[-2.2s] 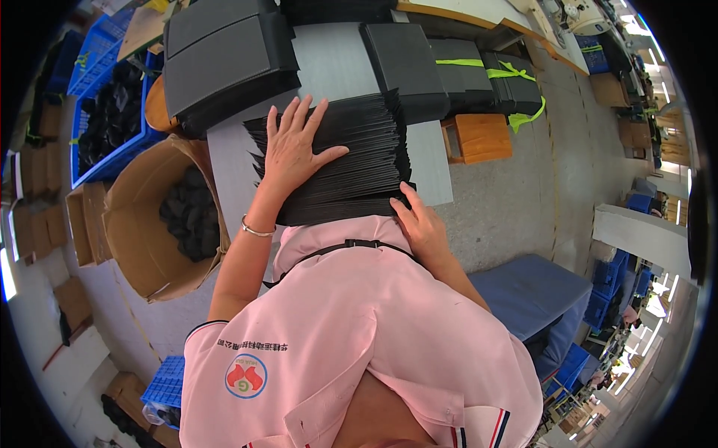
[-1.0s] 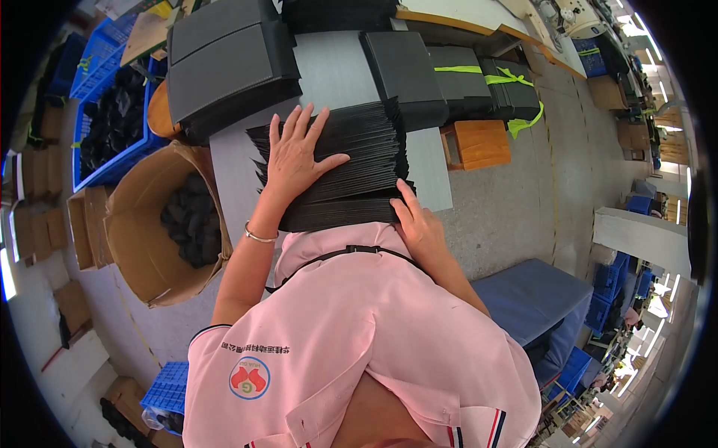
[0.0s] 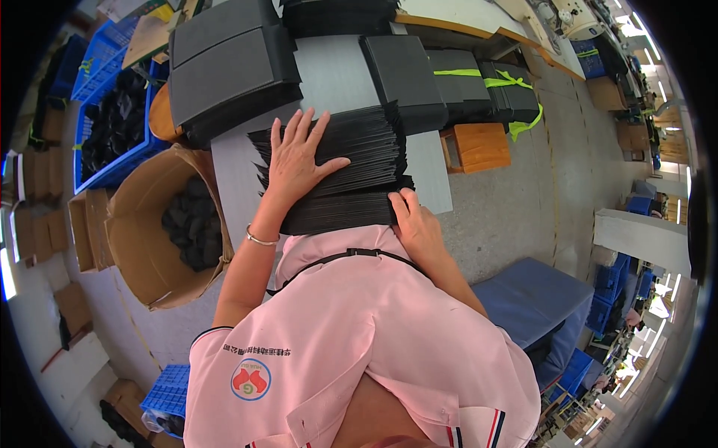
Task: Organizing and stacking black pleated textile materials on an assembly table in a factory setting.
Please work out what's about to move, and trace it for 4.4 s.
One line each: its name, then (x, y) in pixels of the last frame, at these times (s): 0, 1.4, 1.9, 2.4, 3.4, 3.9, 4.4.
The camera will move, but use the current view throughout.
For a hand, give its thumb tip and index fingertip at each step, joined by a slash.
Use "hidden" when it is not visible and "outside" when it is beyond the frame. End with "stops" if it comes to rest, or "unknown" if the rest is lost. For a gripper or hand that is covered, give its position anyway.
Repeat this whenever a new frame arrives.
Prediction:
right hand: (399, 216)/(394, 194) (399, 215)/(391, 176) (396, 220)/(387, 187) (397, 215)/(384, 182) (393, 208)/(382, 179) (387, 214)/(383, 179) (366, 203)/(382, 166)

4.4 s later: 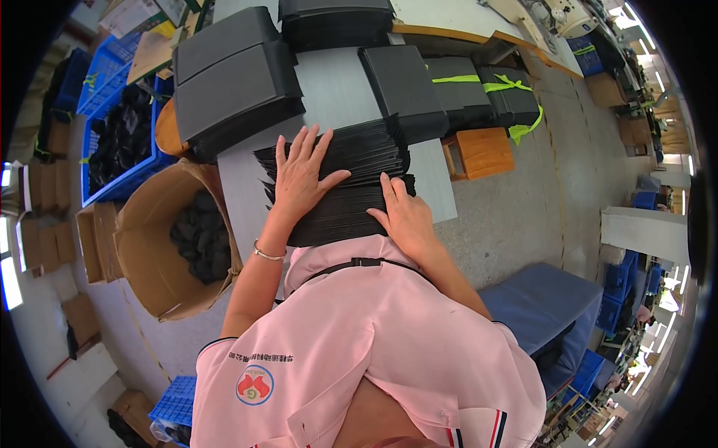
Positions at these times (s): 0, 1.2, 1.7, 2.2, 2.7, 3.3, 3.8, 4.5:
right hand: (371, 213)/(385, 176) (375, 205)/(386, 177) (372, 202)/(384, 178) (374, 202)/(386, 178) (372, 202)/(384, 175) (363, 196)/(379, 164) (366, 194)/(380, 169) (363, 191)/(384, 149)

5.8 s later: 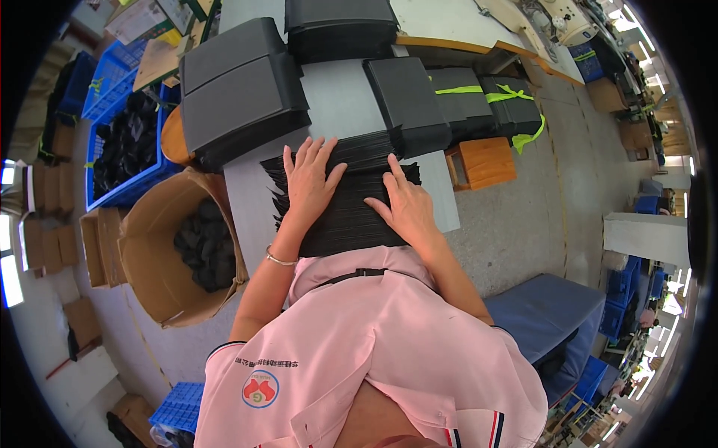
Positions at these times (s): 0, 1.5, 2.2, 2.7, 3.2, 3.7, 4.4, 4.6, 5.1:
stack of black fabric panels: (346, 195) (345, 193) (345, 195) (345, 194) (343, 195) (351, 198) (351, 208) (352, 208) (295, 186)
thin bunch of black fabric panels: hidden hidden hidden hidden (349, 136) (349, 138) (412, 103) stops
left hand: (341, 164)/(332, 140) (340, 161)/(331, 138) (341, 164)/(331, 139) (339, 160)/(330, 137) (344, 153)/(326, 129) (339, 160)/(325, 124) (342, 160)/(334, 170) (350, 162)/(336, 174) (273, 165)/(271, 169)
right hand: (370, 201)/(388, 179) (371, 190)/(386, 172) (361, 185)/(382, 148) (363, 186)/(382, 154) (366, 184)/(381, 163) (359, 147)/(355, 124) (437, 132)/(452, 129) (426, 224)/(424, 223) (368, 181)/(369, 159)

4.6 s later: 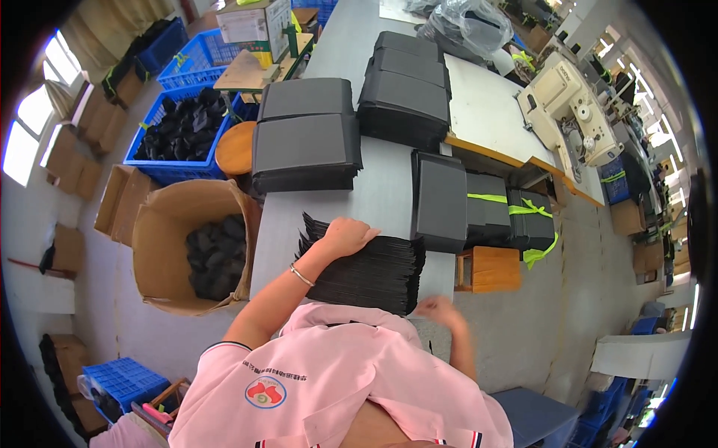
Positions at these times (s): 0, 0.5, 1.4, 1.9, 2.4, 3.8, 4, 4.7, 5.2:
stack of black fabric panels: (365, 270) (332, 230) (295, 198) (295, 150) (318, 97) (327, 106) stops
stack of black fabric panels: (305, 149) (305, 149) (305, 149) (305, 149) (328, 54) (336, 62) (330, 61) (346, 57) (346, 57)
stack of black fabric panels: (305, 97) (305, 97) (305, 97) (305, 97) (329, 33) (344, 37) stops
left hand: (377, 232)/(361, 238) (316, 207)/(311, 211) (292, 223)/(302, 224) (294, 159)/(307, 170) (320, 98)/(322, 117) (301, 47)/(292, 56) (305, 46)/(305, 50) (267, 80)/(279, 81) (262, 98)/(273, 101)
right hand: (422, 308)/(420, 307) (386, 251)/(394, 233) (287, 225)/(272, 210) (343, 168)/(341, 153) (398, 269)/(399, 257) (366, 203)/(368, 183) (365, 206)/(367, 185) (362, 202)/(365, 182) (357, 198)/(361, 178)

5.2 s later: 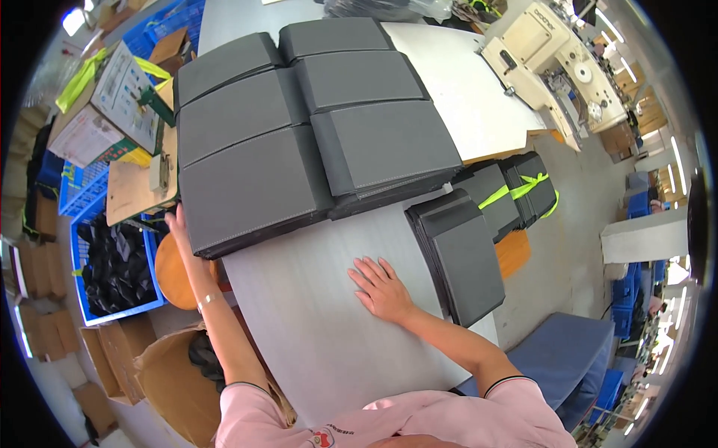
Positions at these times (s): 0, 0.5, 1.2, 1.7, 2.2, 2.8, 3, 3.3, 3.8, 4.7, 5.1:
stack of black fabric panels: (252, 190) (263, 184) (254, 176) stops
neon yellow-green fabric strap: hidden hidden hidden (523, 193) (523, 193) (523, 193) (523, 193) (523, 193) (515, 197) (507, 205) (512, 208)
left hand: (170, 216)/(185, 202) (267, 226)/(271, 224) (330, 317)/(314, 301) (384, 363)/(360, 360) (515, 290)/(505, 279) (535, 217)/(524, 211) (527, 207)/(515, 202) (517, 202)/(508, 194) (512, 207)/(504, 195) (508, 201)/(499, 193) (520, 209)/(510, 200)
right hand: (360, 292)/(354, 268) (355, 288)/(350, 263) (346, 292)/(343, 273) (497, 358)/(485, 352) (539, 301)/(529, 300) (536, 247)/(532, 249) (529, 235)/(529, 232) (512, 211)/(511, 200) (500, 204)/(498, 201) (490, 213)/(486, 215) (508, 224)/(499, 229)

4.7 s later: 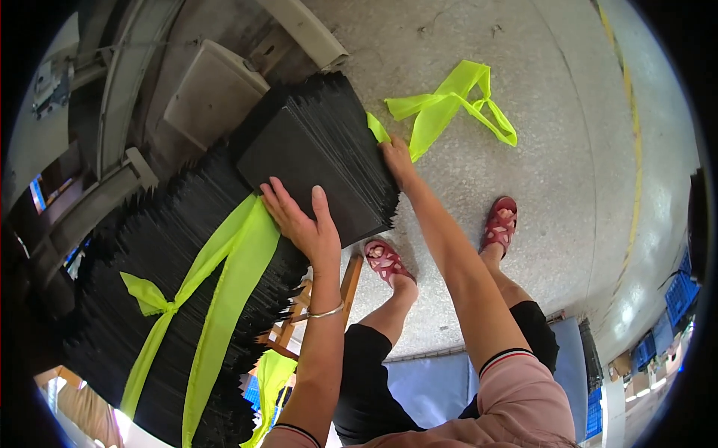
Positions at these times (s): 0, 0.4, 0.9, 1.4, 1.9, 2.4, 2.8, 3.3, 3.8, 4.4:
stack of black fabric panels: (317, 162) (360, 199) (457, 402) outside outside (202, 444) (183, 423) (177, 414) (177, 417) (179, 408)
neon yellow-green fabric strap: (443, 103) (451, 118) (498, 213) (464, 442) outside outside (173, 428) (148, 400) (161, 413) (180, 407)
left hand: (319, 189)/(273, 177) (362, 219)/(311, 194) outside outside outside outside/(226, 446) (214, 429)/(207, 418) (200, 428)/(210, 422) (159, 413)/(148, 407) (153, 401)/(144, 390)
right hand: (380, 142)/(381, 140) (428, 177)/(409, 184) (534, 347)/(504, 323) outside/(415, 441) outside/(227, 446) (183, 440)/(175, 422) (167, 421)/(158, 405) (163, 404)/(154, 389) (163, 403)/(154, 392) (176, 434)/(179, 434)

